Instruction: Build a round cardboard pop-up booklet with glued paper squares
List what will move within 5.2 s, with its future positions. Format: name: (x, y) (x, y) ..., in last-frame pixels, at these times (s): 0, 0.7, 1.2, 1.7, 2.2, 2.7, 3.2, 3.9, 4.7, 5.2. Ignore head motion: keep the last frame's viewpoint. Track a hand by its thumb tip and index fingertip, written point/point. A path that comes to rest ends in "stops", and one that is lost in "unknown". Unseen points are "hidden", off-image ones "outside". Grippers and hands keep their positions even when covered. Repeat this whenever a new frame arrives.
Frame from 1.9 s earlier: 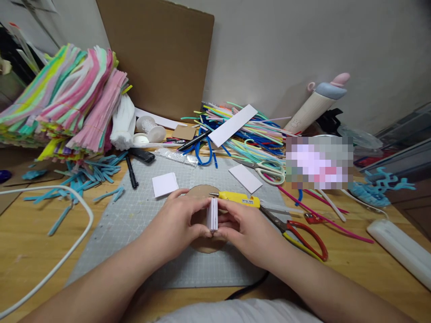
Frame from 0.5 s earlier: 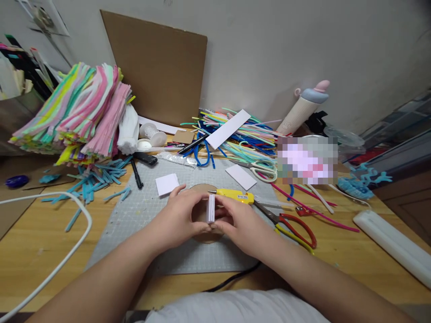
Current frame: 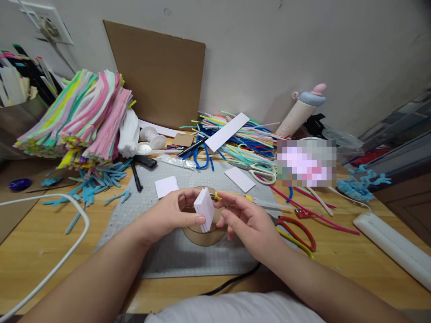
left hand: (209, 223)/(214, 201) (214, 222)/(198, 203) (207, 218)/(203, 217) (205, 218)/(202, 216) (208, 214)/(205, 200) (211, 214)/(217, 196) (206, 209)/(216, 199) (209, 230)/(212, 201) (218, 231)/(212, 199) (217, 233)/(213, 200)
right hand: (221, 212)/(215, 196) (214, 222)/(208, 216) (215, 221)/(209, 220) (215, 222)/(210, 223) (215, 224)/(212, 219) (225, 215)/(219, 211) (217, 229)/(218, 213) (213, 229)/(200, 207) (222, 231)/(201, 205) (223, 232)/(199, 210)

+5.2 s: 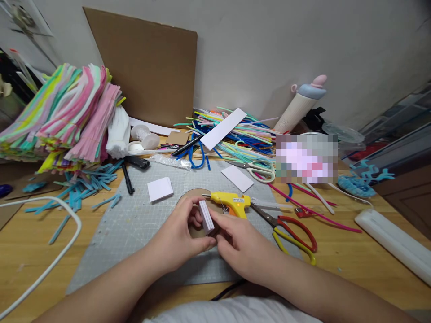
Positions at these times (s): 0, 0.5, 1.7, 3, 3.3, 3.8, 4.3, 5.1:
thick stack of white paper squares: (207, 217) (206, 217) (214, 229) (215, 171) (211, 174) stops
yellow hot glue gun: (235, 202) (235, 202) (235, 202) (235, 202) (235, 202) (234, 201) (269, 185) (279, 185)
white paper square: (160, 188) (160, 188) (160, 188) (160, 188) (158, 188) (162, 188) (207, 216) (204, 213)
left hand: (212, 238)/(209, 203) (210, 230)/(209, 207) (211, 238)/(209, 203) (203, 214)/(184, 231) (167, 186)/(163, 180) (168, 194)/(163, 182) (211, 230)/(210, 206) (208, 225)/(205, 204)
right hand: (219, 238)/(193, 215) (220, 243)/(195, 218) (218, 222)/(216, 213) (218, 166)/(218, 163) (220, 179)/(233, 184) (234, 213)/(248, 221) (265, 206)/(258, 200) (260, 188)/(254, 196)

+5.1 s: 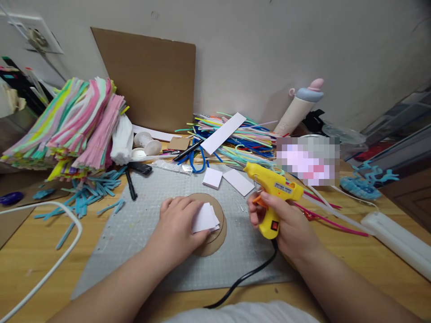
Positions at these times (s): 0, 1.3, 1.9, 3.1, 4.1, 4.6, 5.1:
yellow hot glue gun: (273, 189) (268, 194) (254, 200) (254, 211) (257, 208) (255, 220) (260, 208)
white paper square: (205, 217) (175, 187) stops
white paper square: hidden (195, 198) (200, 198) (207, 211) (199, 199) (205, 205) (198, 197)
left hand: (209, 229)/(206, 209) (182, 190)/(172, 178) (203, 205)/(197, 196) (199, 208)/(212, 199) (189, 200)/(198, 187) (197, 208)/(208, 196) (189, 198)/(200, 185)
right hand: (258, 193)/(253, 200) (249, 196)/(247, 201) (238, 203)/(235, 207) (241, 218)/(236, 213) (242, 211)/(240, 209) (239, 227)/(237, 230) (244, 210)/(240, 207)

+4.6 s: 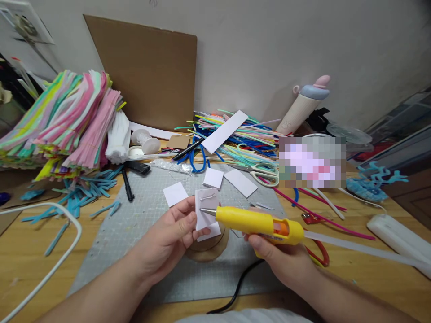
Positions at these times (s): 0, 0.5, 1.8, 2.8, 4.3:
yellow hot glue gun: (263, 226) (269, 214) (265, 219) (285, 194) (279, 197)
white paper square: (207, 208) (199, 200) (194, 196) (206, 213) (208, 224)
left hand: (199, 213)/(210, 199) (190, 202)/(202, 187) (191, 203)/(197, 184) (202, 226)/(206, 210) (205, 236)/(211, 224)
right hand: (245, 233)/(242, 236) (250, 215)/(245, 211) (244, 224)/(238, 219) (274, 190)/(265, 197) (267, 193)/(260, 199)

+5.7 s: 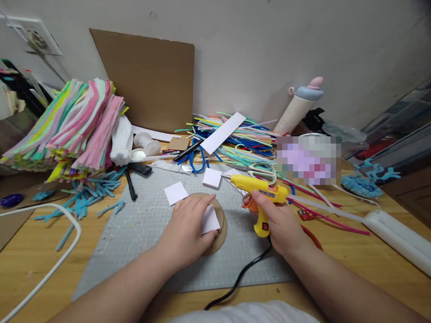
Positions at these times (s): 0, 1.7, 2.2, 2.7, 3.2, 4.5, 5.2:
yellow hot glue gun: (261, 194) (228, 200) stops
white paper square: (209, 220) (201, 220) (202, 219) (202, 221) (203, 222) (199, 222) (206, 220)
white paper square: (210, 222) (202, 218) (203, 217) (203, 220) (204, 221) (199, 222) (204, 222)
left hand: (213, 229)/(216, 198) (201, 236)/(207, 206) (202, 235)/(208, 203) (206, 238)/(210, 209) (206, 240)/(212, 212) (203, 230)/(200, 207) (197, 210)/(207, 213)
right hand: (252, 190)/(247, 198) (291, 157)/(291, 156) (226, 227)/(215, 207) (204, 243)/(194, 211) (205, 241)/(193, 213) (202, 249)/(199, 210) (218, 229)/(210, 225)

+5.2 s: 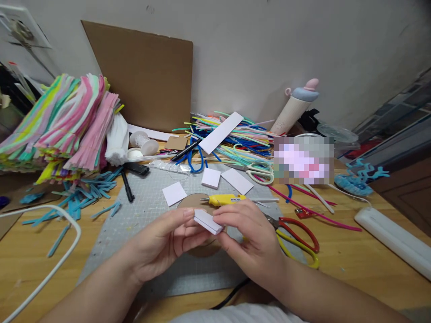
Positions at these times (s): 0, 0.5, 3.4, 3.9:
white paper square: (208, 222) (214, 230) (201, 228) (200, 230)
white paper square: (208, 224) (214, 232) (201, 229) (200, 232)
left hand: (199, 211)/(209, 214) (206, 229)/(207, 228) (194, 228)/(199, 214) (198, 244)/(199, 224)

